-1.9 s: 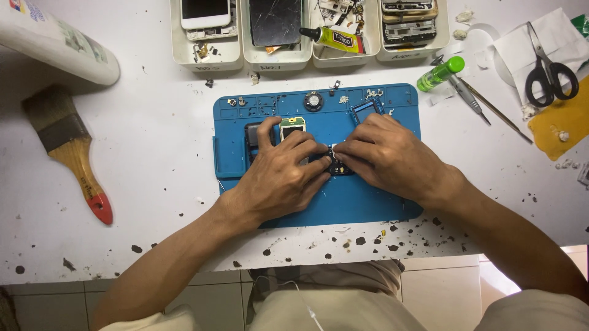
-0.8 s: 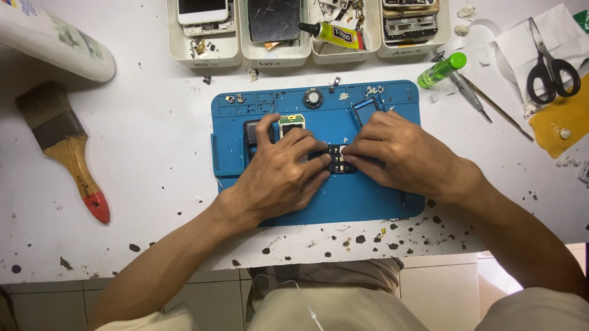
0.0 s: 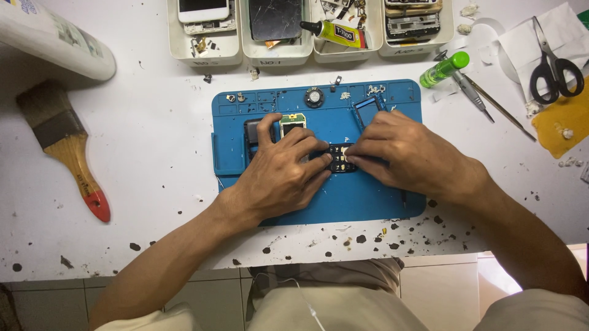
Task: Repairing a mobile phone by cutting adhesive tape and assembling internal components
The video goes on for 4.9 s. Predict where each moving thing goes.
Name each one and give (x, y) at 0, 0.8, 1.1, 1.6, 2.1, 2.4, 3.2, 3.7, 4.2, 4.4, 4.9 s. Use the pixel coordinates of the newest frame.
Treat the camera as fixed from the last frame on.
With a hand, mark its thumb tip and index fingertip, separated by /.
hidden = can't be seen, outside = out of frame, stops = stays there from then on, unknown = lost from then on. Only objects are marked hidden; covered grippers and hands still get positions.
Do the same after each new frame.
small white tissue wad: (345, 154) (336, 147) (335, 148) (335, 147) (339, 149) (342, 148) (344, 161) (343, 162) (346, 145) (336, 146) (338, 145)
right hand: (350, 157)/(352, 155) (343, 153)/(345, 151) (341, 152)/(341, 151) (341, 151)/(341, 149) (343, 154)/(344, 152) (346, 151)/(347, 149) (347, 164)/(349, 162) (348, 167)/(350, 166) (352, 149)/(354, 147) (340, 150)/(342, 148) (343, 148)/(345, 147)

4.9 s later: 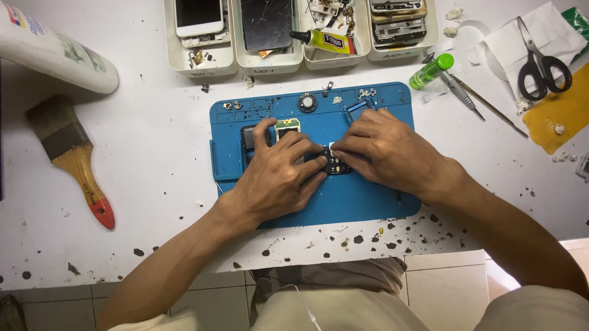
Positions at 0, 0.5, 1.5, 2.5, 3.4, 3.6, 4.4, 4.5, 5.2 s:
small white tissue wad: (331, 148) (336, 151) (330, 150) (343, 150) (340, 170) (330, 172) (331, 172) (337, 173) (341, 155)
right hand: (337, 150)/(339, 150) (341, 152)/(345, 151) (335, 152)/(339, 151) (348, 151)/(351, 150) (343, 175)/(347, 175) (333, 175)/(337, 174) (334, 176)/(338, 176) (340, 176)/(344, 176) (345, 158)/(347, 157)

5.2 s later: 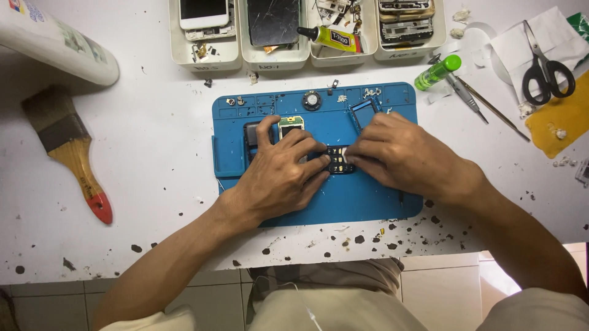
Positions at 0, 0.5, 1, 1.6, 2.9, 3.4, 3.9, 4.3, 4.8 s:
small white tissue wad: (345, 154) (338, 149) (345, 148) (349, 182) (347, 160) (341, 150) stops
right hand: (349, 157)/(351, 157) (343, 152)/(344, 150) (350, 149)/(353, 148) (349, 184)/(353, 183) (349, 161)/(350, 156) (345, 155)/(347, 152) (343, 152)/(345, 152) (343, 149)/(344, 147) (341, 150)/(343, 146)

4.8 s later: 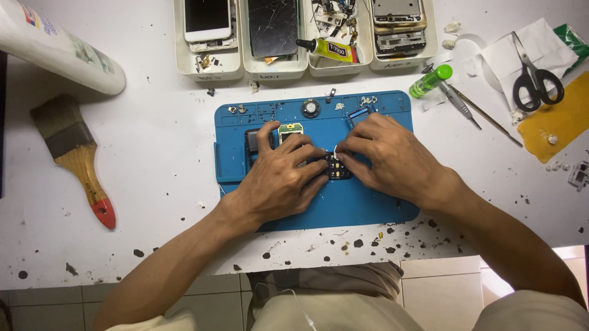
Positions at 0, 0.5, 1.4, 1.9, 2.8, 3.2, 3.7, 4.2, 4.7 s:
right hand: (339, 154)/(341, 151) (334, 149)/(333, 147) (335, 150)/(336, 149) (341, 150)/(342, 148) (345, 151)/(347, 149) (345, 151)/(346, 150) (343, 152)/(345, 150) (344, 163)/(347, 162) (343, 160)/(346, 158)

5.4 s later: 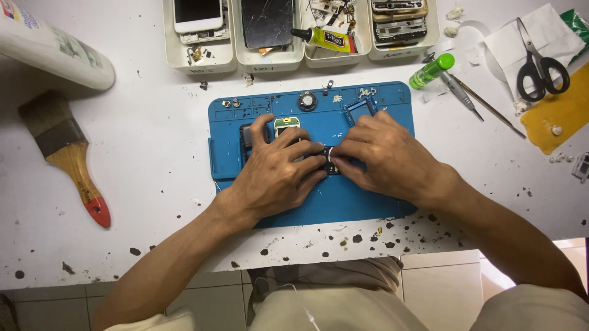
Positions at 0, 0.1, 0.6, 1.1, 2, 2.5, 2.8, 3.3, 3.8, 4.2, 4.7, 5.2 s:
small white tissue wad: (330, 154) (329, 146) (330, 144) (335, 145) (335, 146) (330, 145) (331, 145) (329, 145) (406, 83) (404, 92) (393, 96) (358, 133)
left hand: (325, 169)/(325, 163) (326, 168)/(324, 163) (327, 167)/(324, 162) (326, 169)/(324, 164) (326, 168)/(323, 164) (325, 169)/(323, 164) (324, 168)/(323, 164) (325, 168)/(323, 165) (323, 173)/(321, 155) (186, 76)/(198, 108) (221, 87)/(223, 110) (301, 151)/(300, 136)
right hand: (334, 157)/(338, 154) (333, 150)/(336, 146) (334, 147)/(338, 145) (340, 148)/(343, 146) (338, 149)/(341, 145) (335, 147)/(335, 144) (336, 147)/(336, 145) (333, 147)/(333, 144) (411, 84)/(410, 79) (411, 95)/(411, 88) (399, 103)/(398, 95) (362, 138)/(360, 132)

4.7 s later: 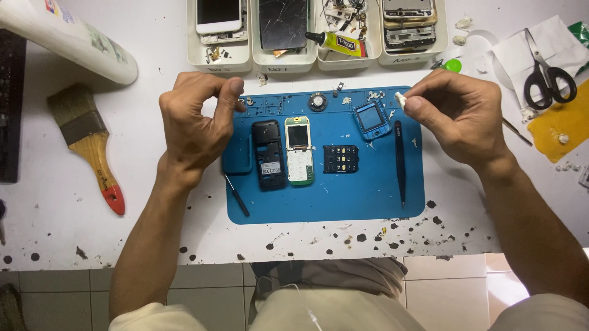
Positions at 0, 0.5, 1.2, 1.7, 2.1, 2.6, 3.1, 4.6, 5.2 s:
small white tissue wad: (401, 99) (366, 133) (346, 152) (345, 152) (347, 145) (347, 146) (348, 158) (348, 153) (349, 149)
left hand: (239, 83)/(240, 106) (311, 149)/(310, 134) (328, 176)/(340, 164) (328, 171)/(339, 164) (325, 169)/(338, 166) (327, 172)/(339, 166) stops
right hand: (407, 105)/(406, 98) (370, 138)/(368, 132) (349, 158)/(350, 151) (349, 159)/(350, 152) (348, 152)/(351, 145) (348, 154)/(349, 146) (352, 166)/(352, 159) (352, 159)/(355, 151) (352, 150)/(353, 149)

